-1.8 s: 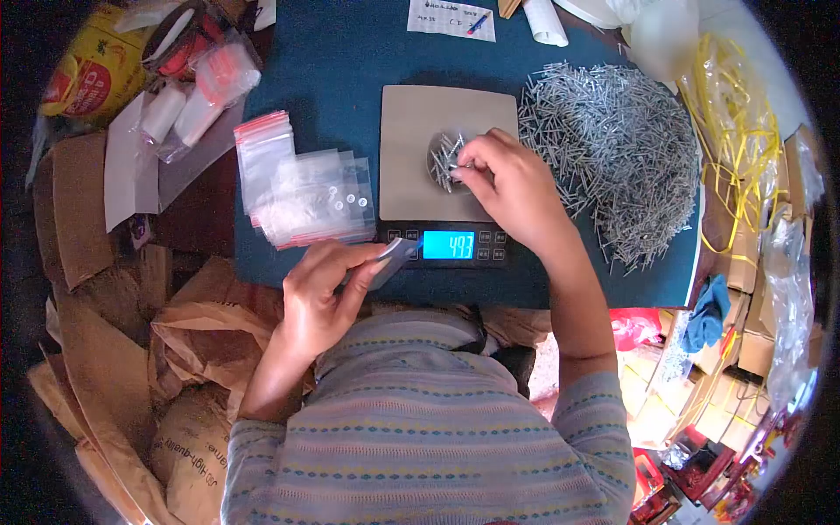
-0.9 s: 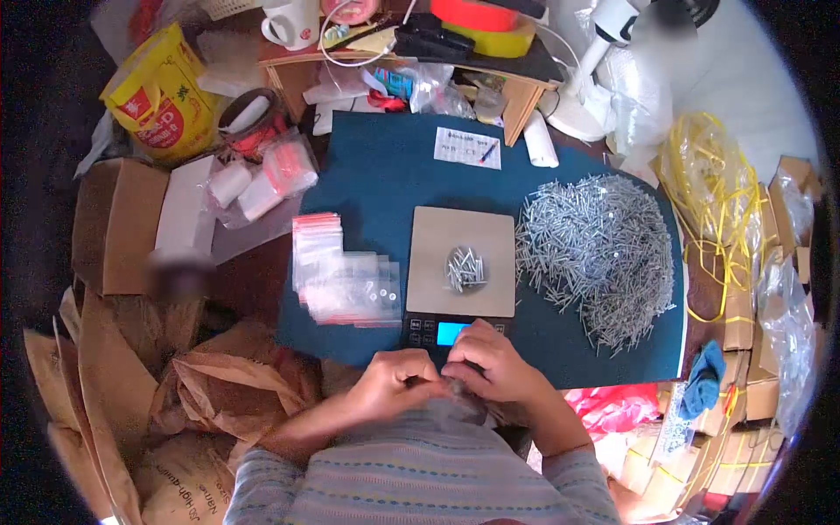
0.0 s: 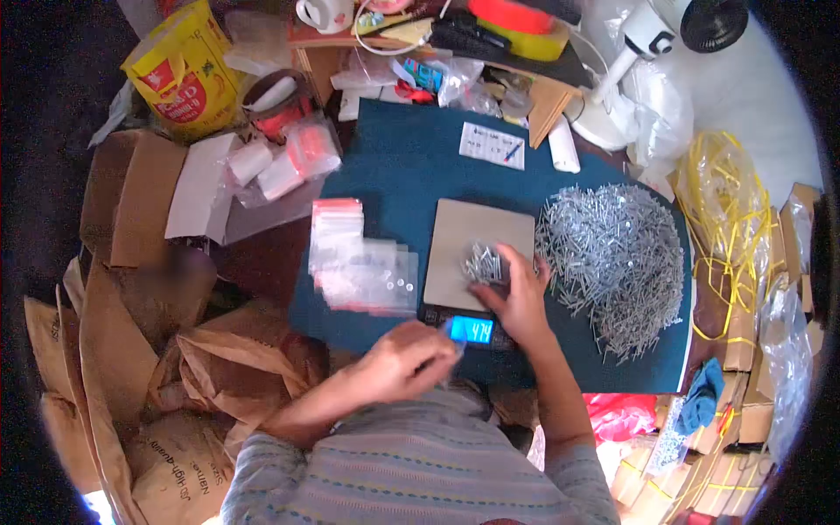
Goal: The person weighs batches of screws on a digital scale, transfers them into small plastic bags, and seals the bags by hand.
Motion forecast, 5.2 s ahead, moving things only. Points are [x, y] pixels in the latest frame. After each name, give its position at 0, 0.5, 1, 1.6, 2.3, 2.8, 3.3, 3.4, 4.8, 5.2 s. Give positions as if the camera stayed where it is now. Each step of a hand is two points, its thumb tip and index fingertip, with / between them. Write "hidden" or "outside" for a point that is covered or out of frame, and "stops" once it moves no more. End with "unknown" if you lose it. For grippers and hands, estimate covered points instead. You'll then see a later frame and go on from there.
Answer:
small clear plastic cup: [486, 265] [501, 296] [491, 271] stops
small clear zip bag: [450, 349] [461, 305] [459, 297] [452, 358] [397, 362] hidden hidden hidden hidden hidden
small clear zip bag: hidden hidden hidden hidden hidden hidden hidden hidden [376, 263] [452, 365]
batch of silver screws: [483, 264] [488, 296] [453, 304] [448, 357] [396, 359] hidden hidden hidden hidden hidden
batch of silver screws: hidden hidden hidden hidden hidden [556, 270] [590, 269] [587, 264] [487, 268] [487, 268]
left hand: [450, 363]/[449, 355] [454, 328]/[470, 319] [443, 314]/[447, 311] [460, 369]/[463, 355] [369, 362]/[366, 361] [320, 357]/[317, 347] [358, 340]/[359, 330] [361, 341]/[362, 331] [347, 284]/[358, 271] [447, 376]/[449, 369]
right hand: [472, 294]/[501, 246] [504, 320]/[482, 273] [490, 299]/[507, 251] [476, 366]/[488, 359] [509, 326]/[515, 305] [547, 279]/[556, 253] [584, 270]/[582, 259] [581, 266]/[578, 255] [548, 296]/[555, 291] [512, 325]/[515, 306]

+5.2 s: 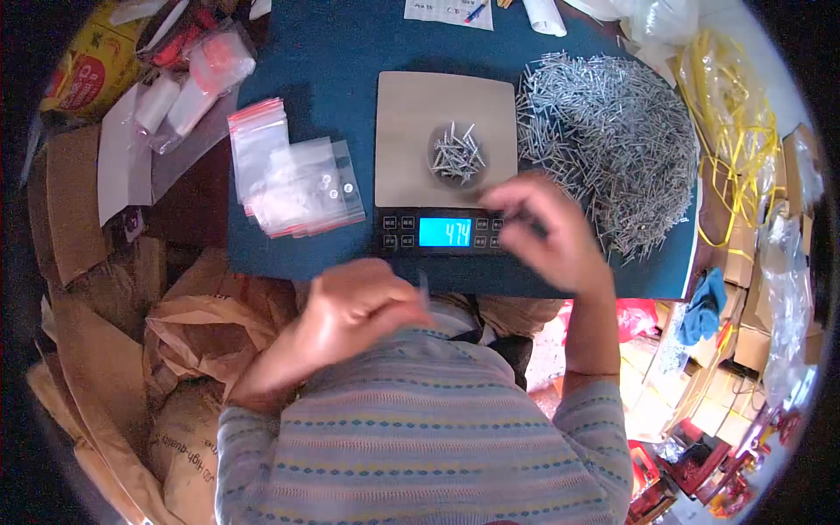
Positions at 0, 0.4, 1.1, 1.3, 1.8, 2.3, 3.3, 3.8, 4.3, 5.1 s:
small clear plastic cup: [455, 154] [455, 154] [460, 152] [467, 156] [492, 212] [504, 184] [475, 172] stops
small clear zip bag: [423, 297] [481, 320] [438, 292] [426, 273] [436, 234] [430, 228] [442, 303] [371, 317] hidden hidden
batch of silver screws: [455, 154] [455, 154] [455, 150] [463, 152] [489, 209] [423, 226] [386, 286] [368, 315] hidden hidden
batch of silver screws: hidden hidden hidden hidden hidden hidden hidden hidden [533, 131] [594, 144]
left hand: [419, 312]/[419, 303] [456, 341]/[436, 324] [426, 317]/[395, 313] [414, 312]/[386, 305] [416, 275]/[434, 259] [414, 258]/[430, 248] [438, 320]/[438, 309] [333, 329]/[317, 330] [281, 326]/[273, 310] [316, 288]/[315, 267]
right hand: [500, 232]/[501, 205] [467, 300]/[480, 291] [438, 198]/[482, 118] [451, 189]/[485, 130] [499, 256]/[473, 184] [496, 216]/[501, 140] [440, 326]/[468, 313] [488, 294]/[494, 256] [528, 156]/[522, 101] [579, 157]/[580, 147]

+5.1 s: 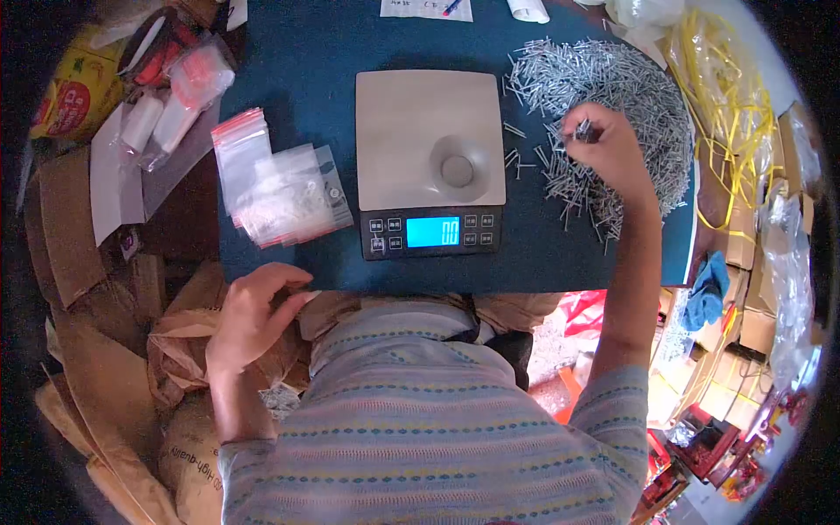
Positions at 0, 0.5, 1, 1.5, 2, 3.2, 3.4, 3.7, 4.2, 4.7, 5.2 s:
small clear plastic cup: [459, 168] [459, 168] [459, 168] [459, 168] [459, 168] [462, 231] [465, 235] [459, 168] [455, 176] stops
small clear zip bag: hidden hidden [318, 181] [310, 174] [445, 318] [438, 247] [437, 245] [428, 230] [421, 277] [434, 286] [259, 373]
batch of silver screws: [584, 131] [450, 173] [450, 173] [450, 173] [450, 173] hidden hidden [428, 235] [419, 281] [433, 288] hidden
left hand: [306, 296]/[304, 276] [321, 290]/[321, 271] [311, 227]/[322, 209] [278, 219]/[294, 193] [440, 343]/[442, 310] [426, 270]/[441, 254] [426, 267]/[446, 253] [414, 255]/[419, 250] [429, 291]/[431, 262] [418, 302]/[405, 298] [244, 363]/[233, 358]
right hand: [568, 146]/[569, 136] [489, 174]/[483, 146] [521, 177]/[523, 158] [541, 154]/[549, 147] [451, 309]/[444, 290] [471, 249]/[433, 219] [480, 252]/[438, 221] [459, 203]/[468, 136] [457, 286]/[464, 281] [448, 315]/[487, 300] [543, 35]/[545, 28]

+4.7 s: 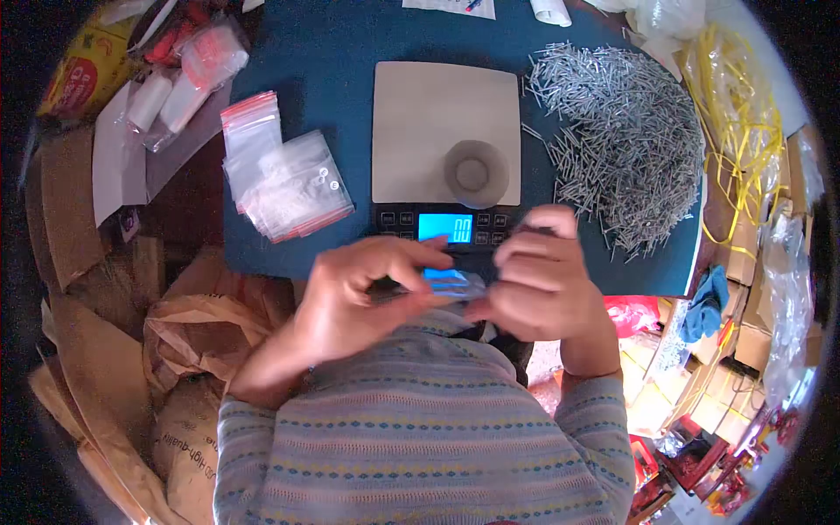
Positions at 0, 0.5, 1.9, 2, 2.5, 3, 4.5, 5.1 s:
small clear zip bag: [449, 285] [259, 364] hidden hidden hidden hidden hidden hidden
small clear zip bag: hidden hidden hidden hidden [317, 175] [334, 153] [324, 176] [433, 265]
batch of silver screws: hidden hidden [625, 125] [622, 122] [466, 166] stops
left hand: [431, 300]/[420, 296] [244, 354]/[233, 348] [310, 292]/[307, 281] [314, 291]/[311, 281] [330, 254]/[334, 236] [326, 222]/[333, 198] [306, 198]/[309, 187] [394, 303]/[430, 278]
right hand: [461, 314]/[502, 302] [567, 39]/[569, 32] [617, 139]/[615, 115] [612, 132]/[609, 108] [539, 146]/[534, 123] [584, 148]/[585, 127] [581, 124]/[581, 109] [502, 265]/[486, 246]

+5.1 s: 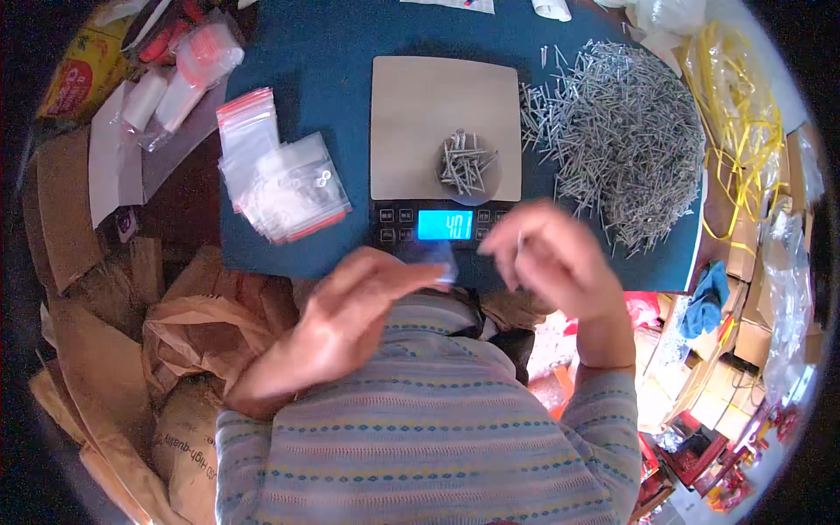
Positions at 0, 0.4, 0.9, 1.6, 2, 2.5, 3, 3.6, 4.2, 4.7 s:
small clear plastic cup: [469, 167] [469, 167] [469, 167] [492, 233] [501, 167] [481, 161] stops
small clear zip bag: [433, 262] [463, 347] [447, 276] [442, 247] [445, 224] [441, 253] [442, 284] [245, 367] hidden hidden
small clear zip bag: hidden hidden hidden hidden hidden hidden hidden hidden [316, 168] [329, 183]
batch of silver screws: [465, 161] [465, 161] [465, 161] [487, 241] [436, 231] [437, 258] [439, 282] hidden hidden hidden
batch of silver screws: hidden hidden hidden hidden hidden hidden hidden hidden [592, 137] [556, 146]
left hand: [393, 301]/[430, 276] [443, 378]/[434, 365] [416, 331]/[417, 316] [430, 271]/[448, 256] [420, 261]/[442, 251] [440, 275]/[447, 249] [432, 301]/[415, 292] [252, 342]/[243, 333] [318, 227]/[336, 197] [337, 226]/[338, 217]
right hand: [504, 263]/[487, 243] [470, 355]/[489, 344] [542, 176]/[563, 140] [490, 254]/[464, 216] [491, 201]/[501, 133] [472, 265]/[485, 259] [457, 311]/[499, 293] [576, 162]/[591, 121] [587, 142]/[582, 118] [558, 154]/[549, 131]

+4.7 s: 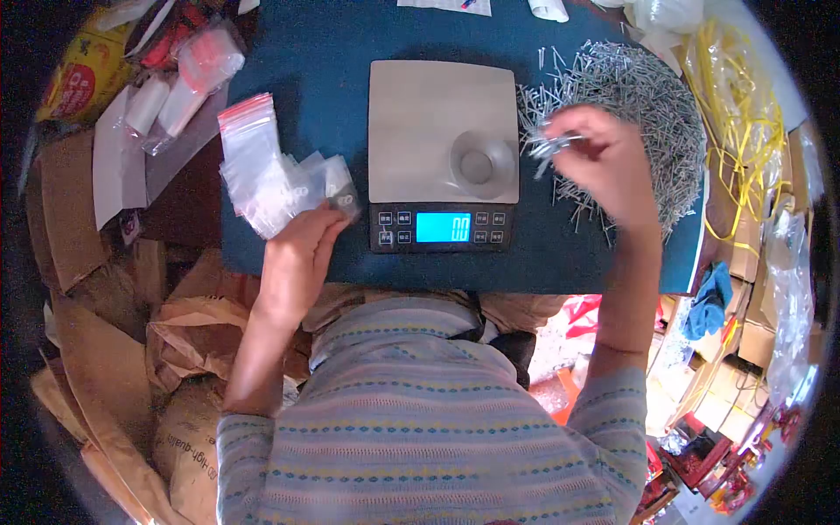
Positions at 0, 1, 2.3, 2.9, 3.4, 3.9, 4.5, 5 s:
small clear zip bag: [328, 186] [303, 186] [442, 321] [462, 324] [461, 326] [484, 362] [443, 326] [431, 307]
batch of silver screws: [551, 147] [466, 169] stops
left hand: [336, 229]/[337, 220] [289, 212]/[296, 197] [433, 340]/[428, 325] [447, 334]/[451, 320] [451, 338]/[456, 324] [457, 385]/[447, 377] [436, 355]/[404, 357] [420, 341]/[396, 337]
right hand: [554, 156]/[545, 132] [581, 132]/[581, 120] [497, 257]/[489, 245] [494, 195]/[485, 137] [469, 341]/[477, 323] [490, 370]/[515, 353] [561, 182]/[567, 169] [501, 208]/[511, 159]

